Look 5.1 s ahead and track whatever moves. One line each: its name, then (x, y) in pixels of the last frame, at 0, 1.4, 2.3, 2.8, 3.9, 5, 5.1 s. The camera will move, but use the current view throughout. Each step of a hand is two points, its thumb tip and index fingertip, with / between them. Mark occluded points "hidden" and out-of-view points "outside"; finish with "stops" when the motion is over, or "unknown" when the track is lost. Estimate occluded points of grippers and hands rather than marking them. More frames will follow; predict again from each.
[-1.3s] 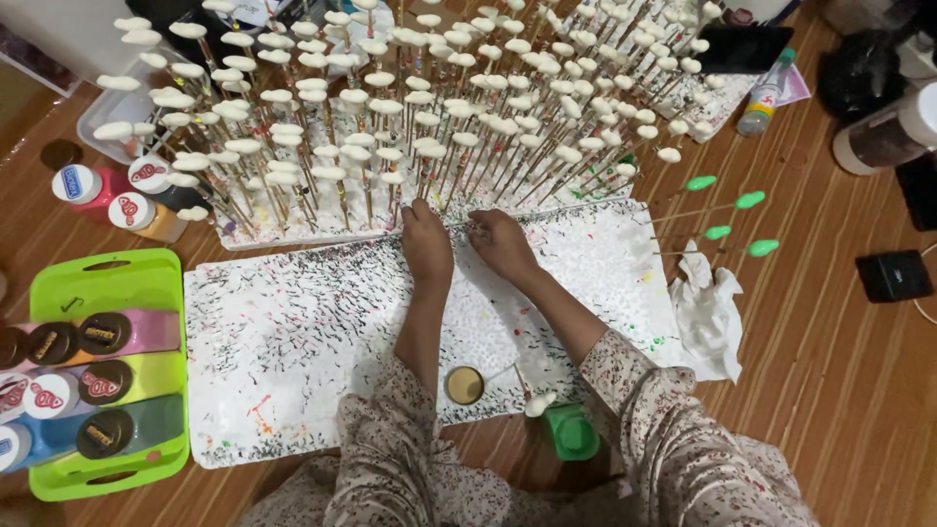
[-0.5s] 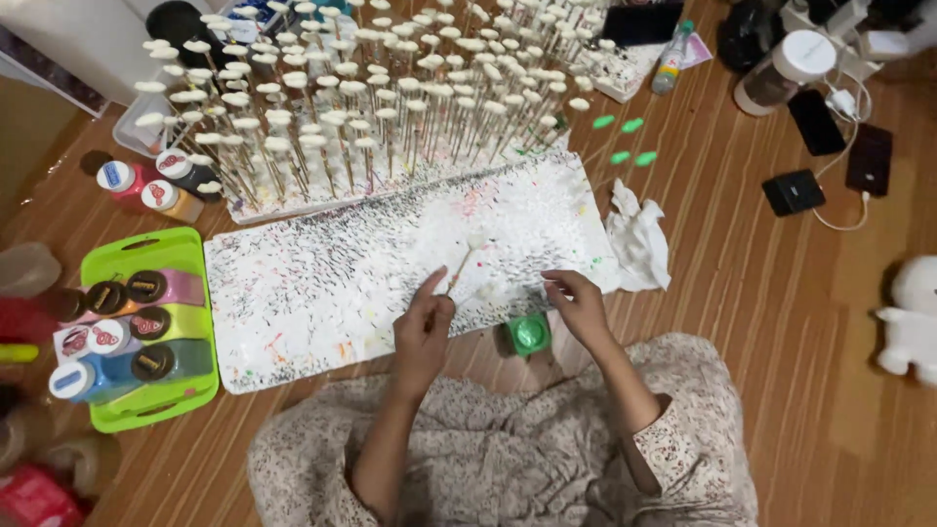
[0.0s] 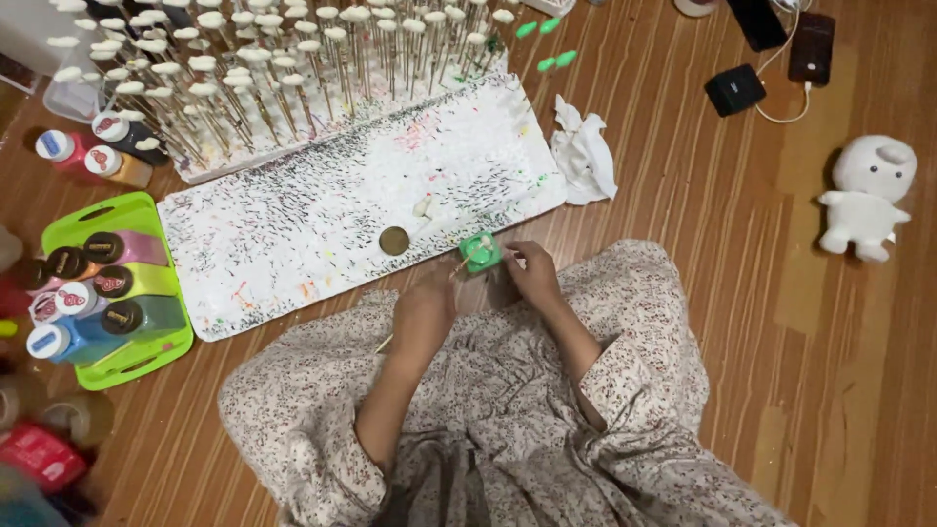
wooden skewer with a peanut-shaped tip, white or green-coated: (447, 281) (471, 260) (459, 299) (463, 295) stops
left hand: (447, 290)/(453, 271) (475, 257)/(477, 258) (470, 291)/(472, 277) stops
right hand: (507, 256)/(507, 245) (503, 270)/(501, 255) (503, 274)/(501, 259) stops

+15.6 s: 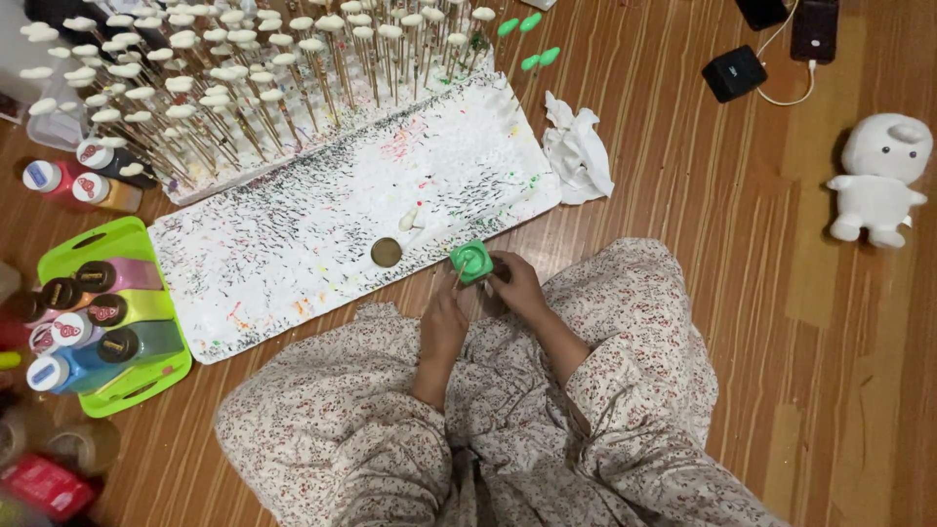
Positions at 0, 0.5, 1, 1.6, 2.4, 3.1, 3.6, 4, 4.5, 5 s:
wooden skewer with a peanut-shaped tip, white or green-coated: (449, 294) (450, 296) (450, 294) (448, 287) (480, 267) (452, 220) (461, 238) (472, 277) (469, 301) (470, 305)
wooden skewer with a white peanut-shaped tip: (416, 206) (416, 206) (416, 206) (416, 206) (416, 206) (420, 211) (364, 251) (433, 344) (438, 358) (439, 360)
left hand: (452, 302)/(454, 276) (455, 302)/(462, 280) (454, 306)/(457, 285) (452, 289)/(454, 279) (401, 242)/(398, 239) (424, 211)/(429, 213) (382, 224)/(403, 213) (453, 319)/(459, 306) (460, 352)/(457, 350) (462, 350)/(463, 346)
right hand: (486, 281)/(489, 257) (486, 281)/(489, 257) (486, 281)/(488, 257) (505, 265)/(507, 241) (483, 244)/(481, 241) (453, 186)/(449, 184) (472, 197)/(465, 196) (470, 255)/(463, 247) (472, 281)/(465, 274) (473, 285)/(467, 274)

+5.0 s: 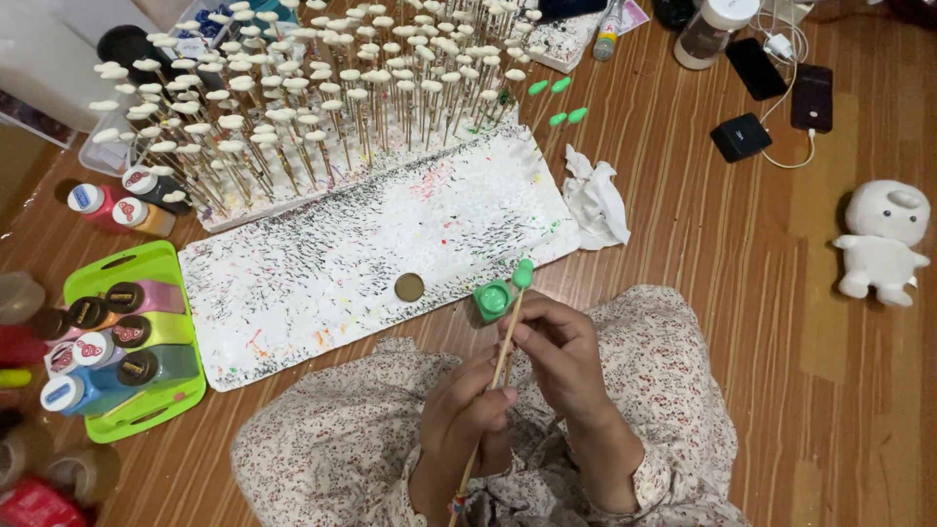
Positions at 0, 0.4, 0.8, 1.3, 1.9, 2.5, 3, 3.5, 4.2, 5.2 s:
wooden skewer with a peanut-shaped tip, white or green-coated: (511, 353) (511, 358) (521, 372) (538, 373) (554, 376) (559, 378) (560, 378) (560, 380) (560, 382) (529, 356)
wooden skewer with a white peanut-shaped tip: (486, 407) (477, 413) (454, 421) (446, 421) (454, 416) (461, 411) (460, 411) (461, 413) (459, 414) (425, 423)
left hand: (508, 397)/(510, 394) (495, 411)/(497, 407) (472, 410)/(473, 414) (454, 435)/(469, 412) (482, 406)/(494, 388) (481, 391)/(493, 386) (485, 389)/(494, 386) (493, 387)/(496, 391) (490, 391)/(495, 392) (427, 423)/(450, 409)
right hand: (514, 333)/(509, 323) (518, 332)/(510, 326) (531, 327)/(513, 318) (543, 325)/(527, 324) (546, 322)/(530, 324) (549, 330)/(533, 334) (550, 332)/(535, 338) (550, 332)/(535, 338) (549, 334)/(536, 343) (520, 343)/(514, 331)

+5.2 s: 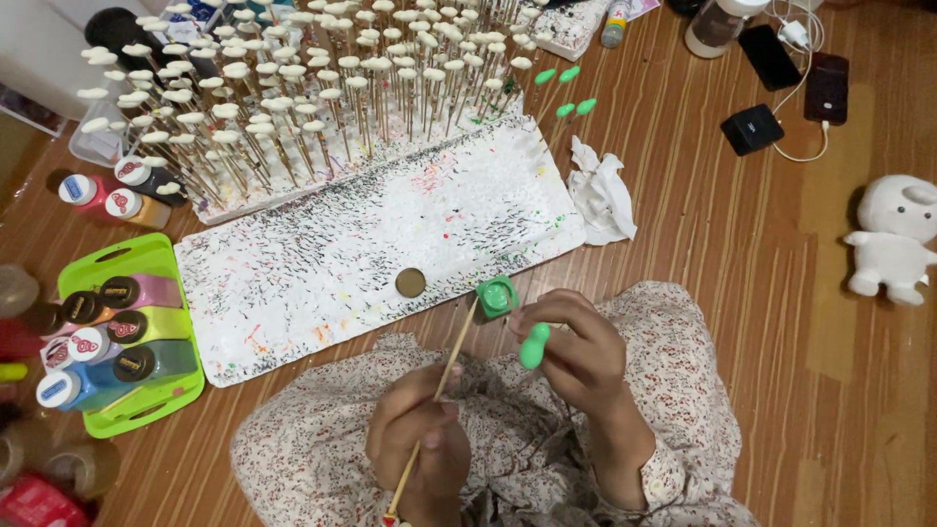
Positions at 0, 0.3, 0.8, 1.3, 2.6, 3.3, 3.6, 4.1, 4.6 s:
wooden skewer with a peanut-shaped tip, white or green-coated: (531, 356) (529, 359) (559, 364) (552, 339) (585, 182) (586, 166) (583, 163) stops
wooden skewer with a white peanut-shaped tip: (425, 427) (424, 428) (412, 423) (409, 410) (480, 238) (491, 229) (492, 227) (504, 212) (497, 216)
left hand: (427, 427)/(450, 411) (425, 428)/(451, 412) (415, 425)/(439, 409) (418, 374)/(439, 379) (497, 214)/(503, 222) (502, 210)/(506, 218) stops
right hand: (522, 342)/(516, 330) (518, 349)/(514, 332) (575, 319)/(566, 319) (570, 295)/(561, 293) (592, 182)/(591, 176) (594, 166)/(594, 158) (590, 164)/(587, 157) (585, 159)/(581, 158) (580, 175)/(590, 159)

